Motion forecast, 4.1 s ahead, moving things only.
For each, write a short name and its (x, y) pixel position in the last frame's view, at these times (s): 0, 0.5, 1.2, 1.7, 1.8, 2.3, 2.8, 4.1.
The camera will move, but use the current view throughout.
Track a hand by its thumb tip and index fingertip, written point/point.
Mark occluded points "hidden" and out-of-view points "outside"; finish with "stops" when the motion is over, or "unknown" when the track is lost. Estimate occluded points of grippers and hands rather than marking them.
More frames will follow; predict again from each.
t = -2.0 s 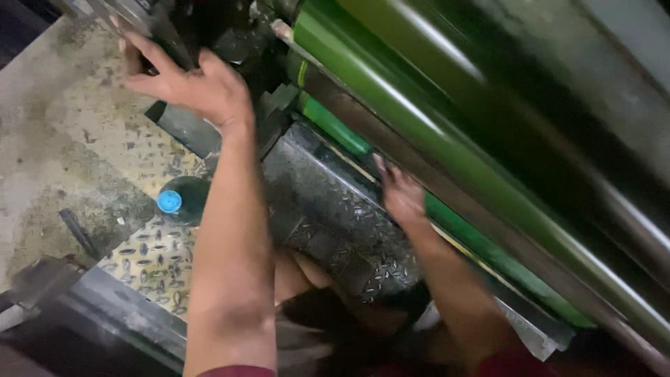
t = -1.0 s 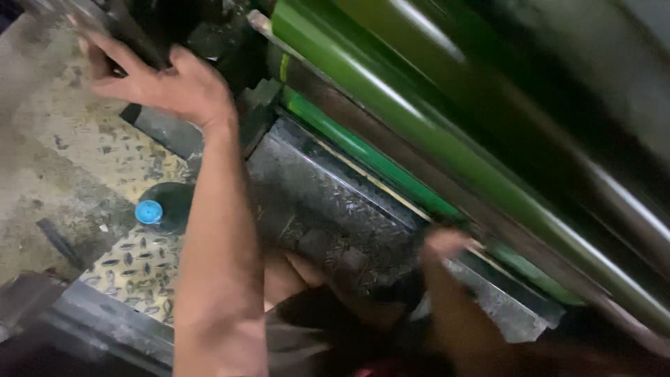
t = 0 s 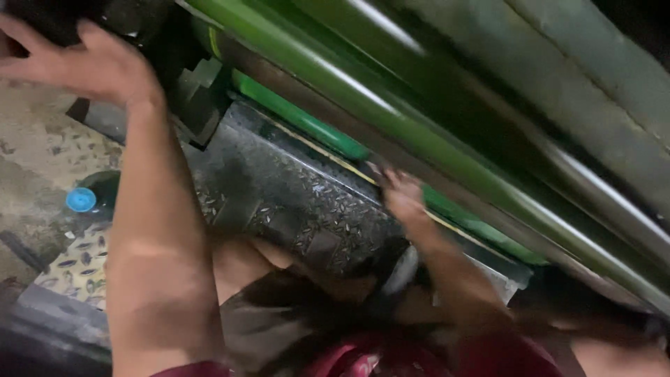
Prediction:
small dark cleaning rag: (378, 171) (316, 133) (237, 81) (243, 88) (265, 93) (376, 151) (335, 136) (237, 83)
left hand: (71, 29)/outside (77, 40)/outside (68, 38)/outside (72, 41)/outside (77, 37)/outside (74, 36)/outside (97, 32)/(18, 20) (68, 39)/outside
right hand: (391, 191)/(375, 169) (330, 155)/(308, 128) (260, 114)/(237, 86) (270, 111)/(258, 95) (279, 115)/(254, 88) (391, 171)/(372, 146) (353, 159)/(332, 133) (259, 111)/(234, 78)

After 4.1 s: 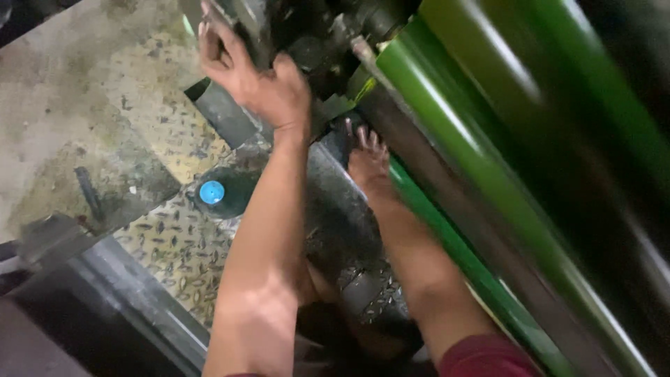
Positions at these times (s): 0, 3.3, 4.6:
small dark cleaning rag: (351, 130) (425, 230) (406, 179)
left hand: (273, 66)/(206, 17) (272, 39)/(206, 45) (275, 60)/(219, 31)
right hand: (357, 160)/(350, 125) (430, 249)/(425, 220) (413, 203)/(406, 175)

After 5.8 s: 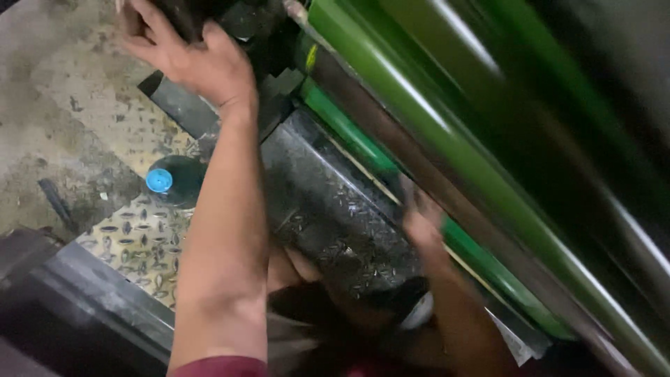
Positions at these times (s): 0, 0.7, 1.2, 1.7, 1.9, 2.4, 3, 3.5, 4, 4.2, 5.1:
small dark cleaning rag: (405, 188) (306, 100) (329, 111) (403, 182) (335, 118) (346, 133) (303, 91) (441, 231) (433, 230) (351, 144) (353, 162)
left hand: (194, 32)/outside (186, 34)/outside (195, 29)/outside (176, 22)/outside (175, 26)/outside (171, 25)/outside (184, 25)/outside (197, 30)/outside (175, 23)/outside (178, 32)/outside (142, 16)/(101, 5)
right hand: (405, 202)/(406, 180) (318, 123)/(302, 92) (348, 141)/(329, 105) (408, 202)/(403, 176) (347, 153)/(334, 117) (363, 160)/(348, 127) (320, 124)/(307, 90) (447, 235)/(465, 234) (437, 242)/(432, 218) (361, 169)/(350, 134) (359, 182)/(354, 154)

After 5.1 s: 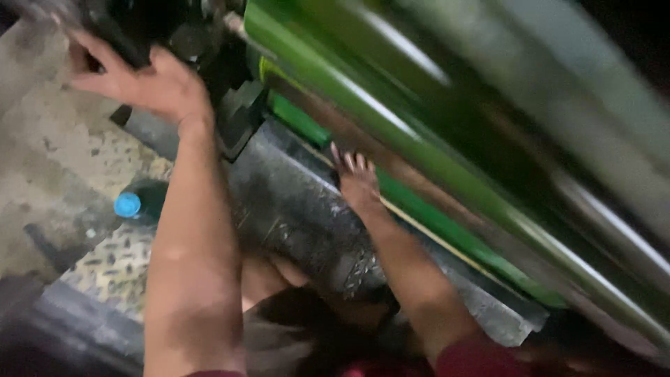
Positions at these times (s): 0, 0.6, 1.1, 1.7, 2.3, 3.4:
small dark cleaning rag: (339, 156) (393, 184) (344, 153) (367, 167) (360, 144) (333, 121)
left hand: (113, 43)/(73, 38) (152, 48)/(75, 21) (143, 48)/(78, 25) (155, 52)/(65, 18) (148, 52)/(45, 13) (159, 50)/(86, 18)
right hand: (349, 175)/(340, 148) (403, 200)/(387, 174) (354, 173)/(339, 147) (376, 162)/(375, 162) (362, 163)/(354, 129) (343, 139)/(337, 132)

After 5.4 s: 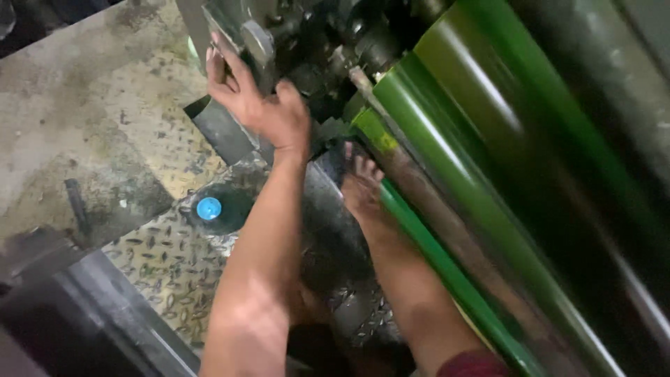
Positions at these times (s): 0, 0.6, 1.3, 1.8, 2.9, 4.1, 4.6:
small dark cleaning rag: (344, 155) (363, 163) (376, 171) (358, 149) (355, 149) (430, 253) (398, 211)
left hand: (277, 90)/(217, 40) (281, 92)/(220, 42) (294, 80)/(234, 33) (284, 84)/(229, 36) (286, 81)/(239, 37) (286, 62)/(270, 41) (277, 65)/(243, 27)
right hand: (354, 180)/(354, 149) (375, 190)/(366, 157) (376, 190)/(386, 175) (364, 173)/(358, 142) (359, 173)/(355, 144) (432, 275)/(431, 248) (383, 231)/(381, 238)

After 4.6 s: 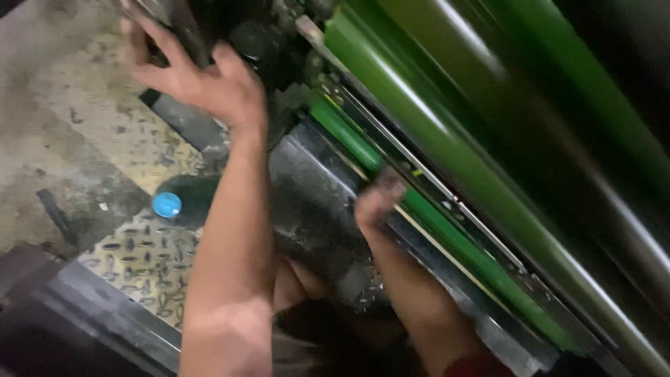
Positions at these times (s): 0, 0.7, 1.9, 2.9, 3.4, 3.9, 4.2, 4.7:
small dark cleaning rag: (385, 178) (490, 273) (493, 272) (311, 114) (474, 269) (437, 237) (412, 202) (435, 218)
left hand: (199, 58)/(133, 24) (210, 67)/(137, 28) (200, 62)/(133, 32) (213, 54)/(113, 5) (205, 54)/(150, 27) (205, 46)/(147, 12) (202, 46)/(143, 9) (194, 46)/(130, 5)
right hand: (373, 201)/(372, 208) (463, 263)/(485, 265) (483, 278)/(487, 270) (328, 146)/(310, 111) (457, 257)/(472, 263) (431, 259)/(430, 228) (405, 225)/(405, 194) (436, 243)/(425, 208)

